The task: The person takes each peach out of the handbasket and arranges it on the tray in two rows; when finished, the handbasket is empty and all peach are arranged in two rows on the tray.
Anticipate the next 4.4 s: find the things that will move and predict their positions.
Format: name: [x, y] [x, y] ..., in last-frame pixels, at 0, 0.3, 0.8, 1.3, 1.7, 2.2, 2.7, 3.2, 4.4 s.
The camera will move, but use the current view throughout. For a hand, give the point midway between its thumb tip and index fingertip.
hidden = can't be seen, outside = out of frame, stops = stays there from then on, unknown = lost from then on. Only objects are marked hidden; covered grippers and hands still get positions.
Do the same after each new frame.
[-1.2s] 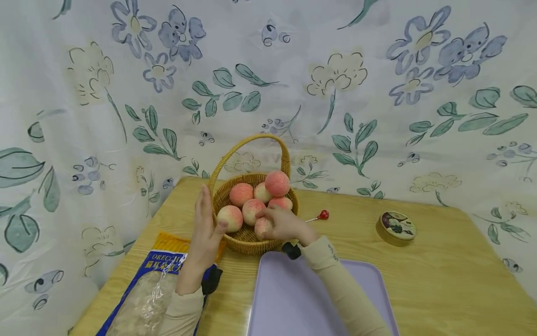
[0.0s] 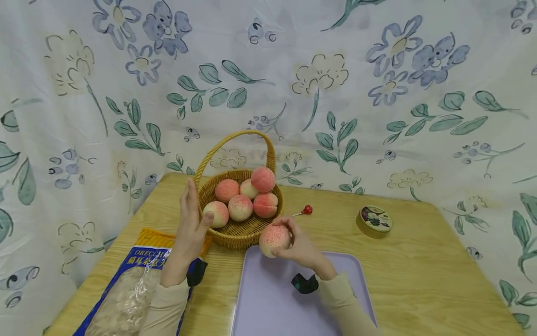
pink and cream peach: [274, 241] [266, 251] [255, 261] stops
deep pink peach: [263, 179] [263, 179] [263, 179] [263, 179] [263, 179] [258, 178] [258, 177] [276, 190] [286, 256]
right hand: [264, 238] [253, 254] [248, 258] [260, 226] [257, 185] [246, 176] [248, 175] [266, 187] [274, 255]

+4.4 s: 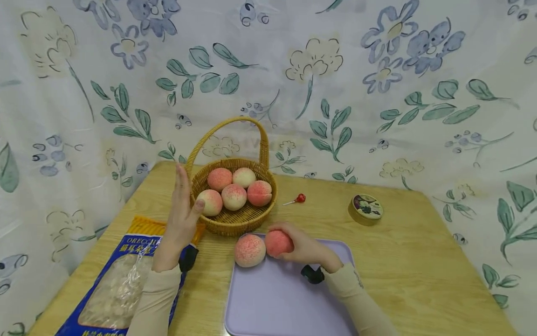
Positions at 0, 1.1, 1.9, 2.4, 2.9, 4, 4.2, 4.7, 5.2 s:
pink and cream peach: [233, 197] [233, 197] [231, 196] [231, 199] [236, 189] [310, 240] [310, 246] stops
right hand: [267, 244] [262, 210] [218, 190] [218, 200] [225, 190] [299, 240] [299, 245] [304, 245] [300, 208]

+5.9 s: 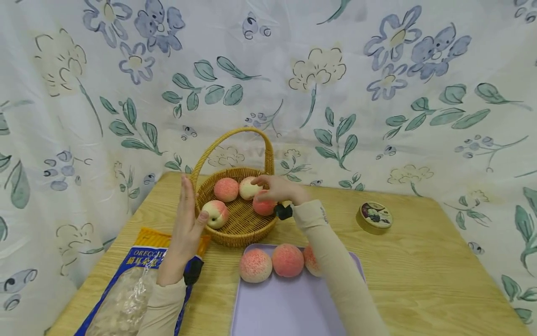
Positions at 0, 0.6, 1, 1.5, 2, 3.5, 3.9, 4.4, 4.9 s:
deep pink peach: [263, 203] [257, 206] [251, 202] [283, 188] [335, 216] [346, 261] stops
right hand: [248, 192] [245, 210] [238, 203] [272, 184] [324, 212] [334, 222] [292, 190] [224, 188] [201, 208]

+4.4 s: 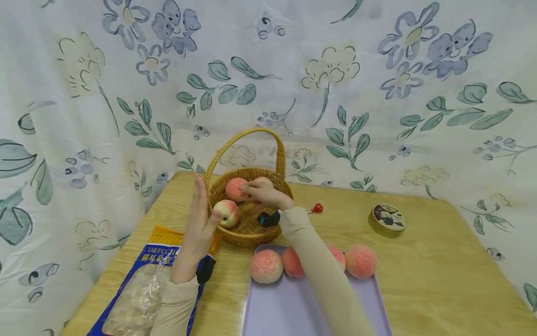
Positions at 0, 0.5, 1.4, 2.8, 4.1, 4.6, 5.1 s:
cream peach with pink blush: [226, 213] [226, 217] [242, 199] [262, 301] stops
pink and cream peach: [236, 189] [236, 189] [236, 189] [236, 189] [236, 189] [232, 188] [221, 204]
right hand: [236, 187] [213, 206] [228, 192] [251, 326] [221, 186] [218, 183] [210, 206]

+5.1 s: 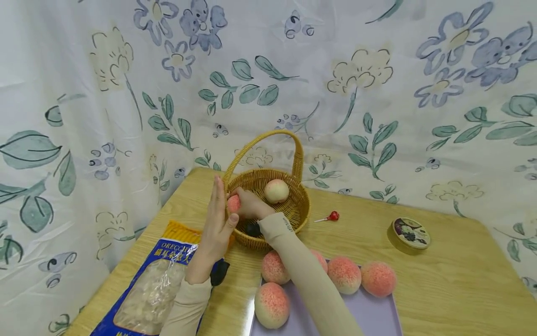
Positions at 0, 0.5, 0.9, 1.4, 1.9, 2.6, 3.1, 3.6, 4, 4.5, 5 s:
pink and cream peach: [236, 203] [245, 194] [278, 203] [312, 263] [312, 297] [313, 302] [309, 309] [315, 311] stops
right hand: [225, 205] [232, 190] [265, 200] [299, 258] [299, 296] [297, 303] [289, 309] [299, 260] [277, 202] [263, 173] [259, 187]

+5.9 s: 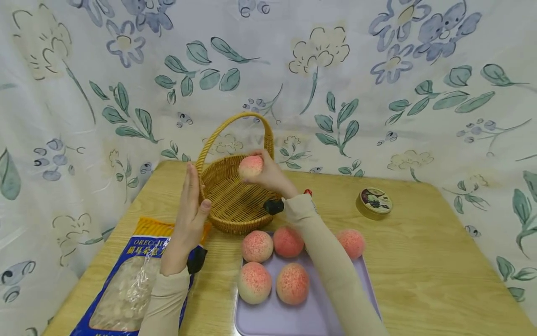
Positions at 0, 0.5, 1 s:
cream peach with pink blush: [251, 169] [280, 181] [321, 232]
right hand: [241, 168] [270, 177] [306, 229]

